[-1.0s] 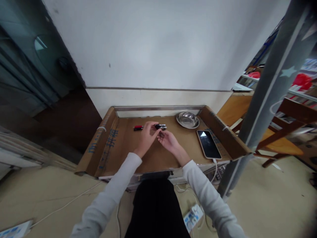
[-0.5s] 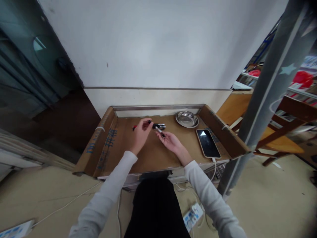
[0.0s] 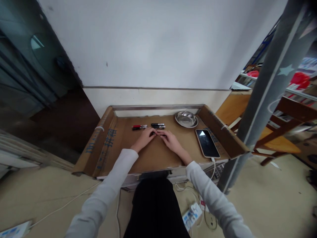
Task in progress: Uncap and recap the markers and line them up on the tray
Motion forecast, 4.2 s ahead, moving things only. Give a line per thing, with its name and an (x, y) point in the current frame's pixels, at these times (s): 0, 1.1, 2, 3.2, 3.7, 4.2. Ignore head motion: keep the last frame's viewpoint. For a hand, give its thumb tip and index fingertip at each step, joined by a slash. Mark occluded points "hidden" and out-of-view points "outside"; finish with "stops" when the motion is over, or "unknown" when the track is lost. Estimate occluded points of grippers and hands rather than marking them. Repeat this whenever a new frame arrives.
black-capped marker: (139, 129) (139, 129) (152, 135) (149, 136) (159, 132) (159, 131)
left hand: (156, 135)/(157, 134) (154, 132)/(156, 131) (151, 135)/(153, 131) (145, 134)/(145, 132) (155, 134)/(156, 132) (158, 138)/(158, 136)
right hand: (161, 136)/(157, 131) (164, 132)/(163, 132) (159, 130)/(156, 129) (167, 134)/(164, 130) (161, 138)/(157, 137) (164, 137)/(162, 135)

